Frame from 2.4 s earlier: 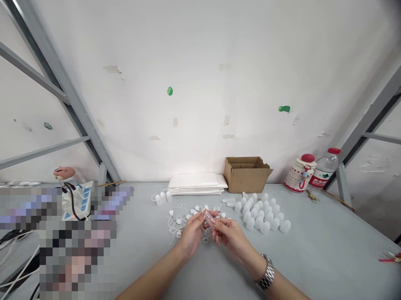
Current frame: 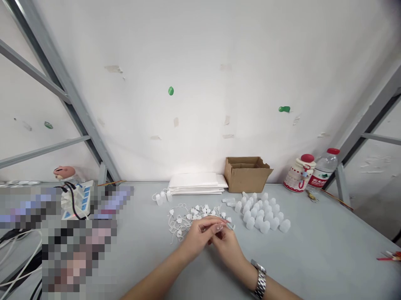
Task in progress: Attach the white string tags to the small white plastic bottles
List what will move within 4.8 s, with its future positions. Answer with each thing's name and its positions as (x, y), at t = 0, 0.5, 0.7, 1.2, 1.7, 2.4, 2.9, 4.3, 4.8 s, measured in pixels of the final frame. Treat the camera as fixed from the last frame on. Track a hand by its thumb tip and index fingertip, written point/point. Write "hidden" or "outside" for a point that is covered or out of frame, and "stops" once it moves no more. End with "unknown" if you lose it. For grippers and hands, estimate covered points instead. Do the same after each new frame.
small white plastic bottle: (216, 228) (212, 215) (210, 219) (221, 209) (221, 209) (217, 213) (212, 217) (215, 219) (211, 217)
white string tag: hidden hidden hidden hidden (204, 214) (202, 209) (201, 207) (205, 211) (204, 210)
left hand: (218, 222)/(225, 224) (202, 203)/(214, 207) (207, 208)/(215, 211) (199, 205)/(197, 202) (202, 219)/(213, 215) (200, 210)/(204, 208) (200, 205)/(199, 204) (206, 212)/(208, 209) (203, 209)/(204, 208)
right hand: (206, 227)/(206, 236) (210, 222)/(208, 228) (207, 225)/(209, 231) (216, 214)/(221, 221) (218, 213)/(221, 219) (213, 218)/(216, 223) (212, 224)/(216, 228) (217, 212)/(212, 226) (215, 216)/(211, 224)

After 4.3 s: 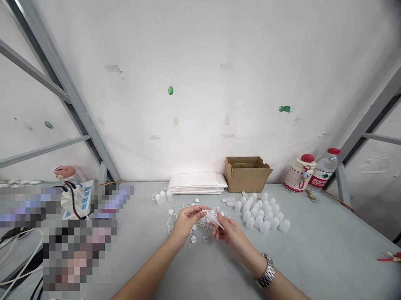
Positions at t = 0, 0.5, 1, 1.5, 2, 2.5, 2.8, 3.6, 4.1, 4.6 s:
small white plastic bottle: (214, 219) (211, 217) (210, 219) (210, 220) (208, 219) (218, 206) (219, 206) (208, 223) stops
white string tag: (204, 211) (204, 210) (202, 211) (203, 213) (205, 214) (211, 212) (204, 208) (204, 220) stops
left hand: (206, 212)/(208, 209) (203, 209)/(204, 207) (202, 209)/(204, 208) (204, 210)/(205, 210) (204, 210)/(205, 209) (201, 203)/(211, 208) (200, 206)/(205, 204) (200, 211)/(204, 208) stops
right hand: (217, 212)/(212, 226) (214, 215)/(211, 224) (216, 215)/(209, 231) (214, 217)/(208, 231) (211, 221)/(210, 229) (225, 205)/(216, 214) (225, 204)/(216, 214) (210, 221)/(218, 231) (209, 223)/(218, 233) (208, 226)/(215, 235)

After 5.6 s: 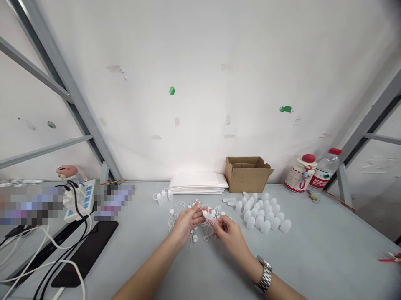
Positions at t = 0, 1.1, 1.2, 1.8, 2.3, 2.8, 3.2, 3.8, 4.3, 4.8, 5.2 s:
small white plastic bottle: (209, 217) (212, 218) (212, 218) (149, 201) (149, 201) stops
small white plastic bottle: (239, 207) (239, 207) (239, 207) (239, 207) (239, 207) (239, 207) (239, 207) (219, 223) (211, 240) (215, 226) (213, 223)
white string tag: (205, 213) (205, 210) (205, 210) (149, 198) stops
thin white string loop: hidden hidden hidden hidden hidden hidden hidden hidden (204, 221) (202, 211) (203, 212)
left hand: (201, 202)/(208, 208) (211, 211)/(213, 209) (211, 211)/(213, 209) (152, 201)/(151, 202) (157, 201)/(147, 193) (187, 204)/(185, 201) (199, 219)/(197, 215) (204, 227)/(204, 223) (205, 226)/(202, 224) (202, 210)/(201, 212) (205, 210)/(201, 208)
right hand: (210, 219)/(215, 229) (212, 219)/(209, 217) (212, 219)/(208, 216) (212, 220)/(209, 216) (212, 220)/(208, 219) (241, 200)/(241, 199) (240, 202)/(240, 203) (223, 217)/(222, 218) (212, 245)/(207, 241) (213, 229)/(212, 228) (211, 225)/(213, 228)

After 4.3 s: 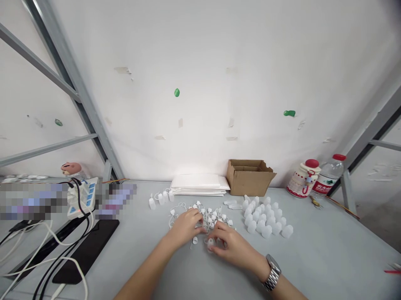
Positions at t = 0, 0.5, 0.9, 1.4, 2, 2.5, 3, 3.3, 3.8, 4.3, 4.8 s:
small white plastic bottle: (211, 242) (215, 228) (214, 225) (213, 222) (214, 221) (214, 223) (214, 222) (213, 222) (211, 219) (211, 219) (211, 215)
thin white string loop: (204, 223) (203, 213) (204, 214) (208, 214) (208, 215) (208, 216) (209, 216) (208, 216) (207, 213) (208, 212) (204, 206)
left hand: (205, 228)/(203, 226) (203, 212)/(202, 214) (206, 212)/(202, 209) (210, 214)/(213, 214) (210, 212)/(212, 214) (211, 213)/(215, 215) (211, 212)/(216, 214) (212, 214)/(218, 214) (208, 210)/(211, 208) (208, 211)/(214, 212) (204, 206)/(213, 209)
right hand: (212, 247)/(207, 244) (213, 231)/(212, 230) (212, 227)/(213, 230) (211, 227)/(213, 230) (214, 226)/(212, 223) (213, 227)/(212, 225) (213, 226)/(211, 224) (210, 225)/(212, 230) (212, 221)/(210, 224) (214, 220)/(212, 225) (212, 221)/(210, 222)

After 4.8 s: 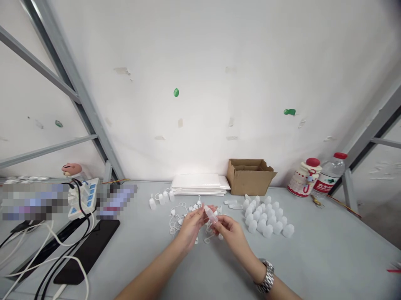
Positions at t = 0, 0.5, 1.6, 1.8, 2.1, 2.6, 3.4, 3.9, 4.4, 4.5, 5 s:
white string tag: hidden hidden hidden hidden (198, 216) (200, 213) (203, 212) stops
thin white string loop: (204, 206) (205, 206) (212, 200) (216, 199) (214, 200) (213, 200) hidden hidden hidden hidden hidden
left hand: (205, 206)/(213, 208) (208, 209)/(214, 209) (205, 206)/(208, 206) (200, 226)/(196, 220) (200, 230)/(199, 225) (202, 215)/(200, 215) (202, 208)/(204, 210) (206, 213)/(206, 213) (207, 212)/(209, 212) (206, 212)/(209, 211) (207, 211)/(208, 205)
right hand: (213, 221)/(211, 222) (214, 223)/(210, 228) (216, 219)/(210, 225) (220, 215)/(213, 218) (218, 216)/(212, 220) (220, 215)/(213, 220) (211, 224)/(210, 227) (210, 226)/(212, 230) (211, 225)/(213, 232) (214, 221)/(212, 233) (215, 220)/(216, 228)

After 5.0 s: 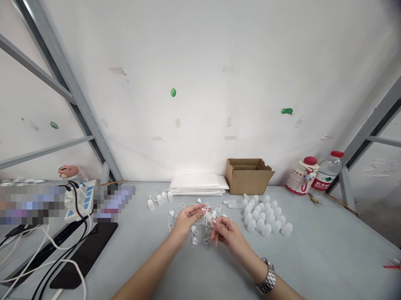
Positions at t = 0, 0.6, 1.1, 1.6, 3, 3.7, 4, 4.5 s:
white string tag: (204, 211) (206, 215) (209, 211) (211, 217) (209, 210) (204, 217) stops
left hand: (205, 211)/(207, 205) (206, 212)/(210, 214) (209, 217)/(212, 208) (208, 213)/(212, 215) (197, 201)/(207, 204) (197, 202)/(203, 205) (199, 205)/(206, 207) (200, 206)/(207, 207)

